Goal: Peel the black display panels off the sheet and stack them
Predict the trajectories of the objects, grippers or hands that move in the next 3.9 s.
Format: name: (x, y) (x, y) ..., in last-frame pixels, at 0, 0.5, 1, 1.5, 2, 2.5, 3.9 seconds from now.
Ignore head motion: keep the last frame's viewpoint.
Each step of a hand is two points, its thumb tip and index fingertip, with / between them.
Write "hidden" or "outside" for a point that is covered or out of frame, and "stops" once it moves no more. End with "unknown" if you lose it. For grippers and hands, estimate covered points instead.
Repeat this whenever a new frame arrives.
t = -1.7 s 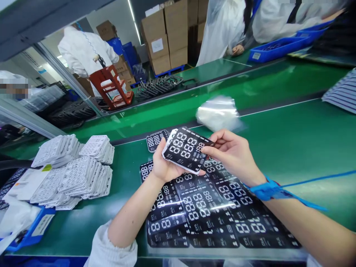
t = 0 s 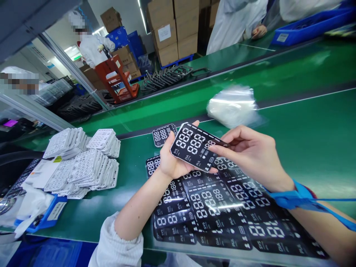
black display panel: (197, 147) (203, 156) (206, 151) (202, 155) (161, 130) (163, 135) (163, 135)
black display panel: (154, 165) (154, 165) (154, 165) (154, 165) (154, 165) (154, 165) (168, 169)
white plastic display frame: (192, 150) (197, 156) (202, 146) (200, 150) (161, 134) hidden hidden
clear backing film: hidden hidden hidden (210, 178) (232, 123) hidden hidden
left hand: (173, 129)/(200, 122) (197, 136)/(206, 134) (202, 141)/(208, 140) (207, 140)/(213, 143) (158, 127)/(151, 120) (163, 136)/(153, 122) (183, 200)/(150, 158)
right hand: (210, 147)/(222, 146) (204, 165)/(220, 153) (205, 177)/(211, 179) (198, 165)/(210, 173) (237, 116)/(244, 123) unknown

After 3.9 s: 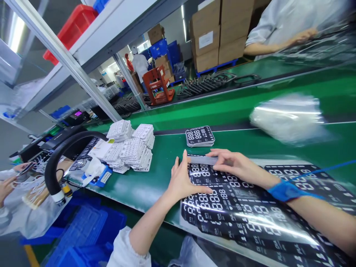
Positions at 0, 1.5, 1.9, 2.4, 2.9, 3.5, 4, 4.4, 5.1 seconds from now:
black display panel: (202, 162) (251, 132) (243, 140) (239, 144) (237, 146) (242, 151) (202, 128) (198, 130) (199, 131)
white plastic display frame: hidden (225, 145) (225, 143) (226, 145) (231, 150) (239, 144) (201, 132) (198, 133) hidden
clear backing film: hidden hidden hidden hidden hidden hidden (283, 124) (265, 131) hidden
left hand: (214, 192)/(184, 150) (214, 125)/(242, 128) (211, 124)/(251, 130) (212, 125)/(247, 127) (216, 128)/(246, 129) (249, 142)/(251, 145) (198, 118)/(206, 116) (198, 128)/(188, 118) (212, 144)/(211, 118)
right hand: (213, 164)/(219, 168) (267, 133)/(274, 136) (259, 139)/(272, 141) (257, 142)/(268, 144) (252, 144)/(261, 148) (235, 164)/(245, 173) (289, 121)/(292, 130) (301, 116)/(308, 127) unknown

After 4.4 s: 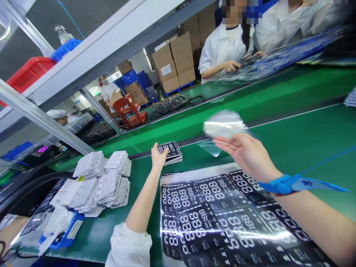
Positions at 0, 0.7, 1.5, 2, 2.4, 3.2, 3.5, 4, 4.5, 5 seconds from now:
black display panel: hidden hidden hidden hidden hidden (200, 153) (199, 159) (200, 161) stops
white plastic display frame: hidden hidden hidden (106, 190) (105, 189) (186, 163) (188, 162) (188, 159) (190, 163) (191, 163)
left hand: (169, 149)/(159, 141) (180, 164)/(175, 140) (201, 224)/(195, 188) (188, 246)/(183, 186) (112, 201)/(110, 177) (178, 149)/(194, 145) (178, 151)/(200, 149) (177, 151)/(202, 147) (178, 152)/(203, 148) (180, 152)/(204, 149)

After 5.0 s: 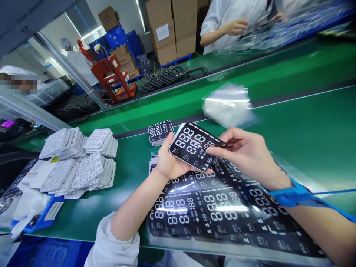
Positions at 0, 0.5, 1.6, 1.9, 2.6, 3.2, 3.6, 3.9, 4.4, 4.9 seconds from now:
black display panel: (196, 147) (196, 147) (204, 147) (206, 146) (194, 152) (203, 148) (155, 129) (157, 129) stops
white plastic display frame: (188, 147) (191, 149) (202, 141) (206, 142) (192, 145) (203, 143) (155, 134) (157, 133) hidden hidden
clear backing film: hidden hidden hidden hidden hidden hidden (223, 123) (219, 123) (240, 109) hidden
left hand: (172, 132)/(202, 130) (173, 132)/(199, 127) (201, 138)/(207, 137) (202, 141)/(207, 141) (188, 129)/(192, 130) (215, 140)/(207, 143) (158, 119)/(165, 116) (157, 126)/(145, 119) (156, 129)/(143, 117) (189, 221)/(178, 166)
right hand: (205, 150)/(219, 148) (205, 151)/(220, 149) (198, 174)/(205, 173) (200, 168)/(206, 175) (197, 176)/(206, 164) (196, 173)/(207, 173) (225, 122)/(225, 133) (234, 115)/(224, 118) (250, 105)/(242, 98) (186, 165)/(182, 137)

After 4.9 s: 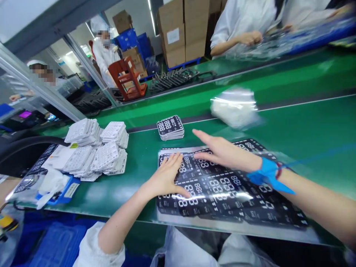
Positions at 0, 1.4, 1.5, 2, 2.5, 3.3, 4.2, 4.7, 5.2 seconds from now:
black display panel: hidden (248, 155) (248, 155) (248, 155) (248, 155) (225, 152) (204, 154) (222, 120) (213, 130)
white plastic display frame: hidden hidden hidden hidden hidden hidden hidden (183, 124) (194, 137)
left hand: (195, 200)/(186, 156) (217, 210)/(229, 190) (213, 209)/(225, 190) (217, 187)/(214, 159) (208, 185)/(200, 148) (213, 182)/(199, 142) unknown

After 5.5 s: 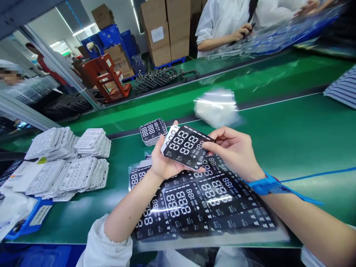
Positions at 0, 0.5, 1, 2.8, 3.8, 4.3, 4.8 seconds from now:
black display panel: (187, 147) (187, 148) (188, 154) (151, 131) stops
black display panel: hidden hidden hidden (174, 170) (174, 170) (190, 152) (187, 156)
white plastic display frame: (176, 145) (181, 149) (185, 155) hidden hidden hidden hidden
clear backing film: hidden hidden (201, 154) (217, 109) hidden hidden hidden
left hand: (164, 132)/(178, 123) (164, 133)/(180, 124) (183, 138)/(189, 130) (184, 195)/(165, 158) (187, 188)/(168, 148) (145, 168)/(138, 149) unknown
right hand: (200, 144)/(210, 143) (198, 146)/(208, 145) (189, 165)/(203, 159) (222, 98)/(217, 107) (178, 158)/(178, 154) (204, 140)/(205, 148) (205, 144)/(200, 141)

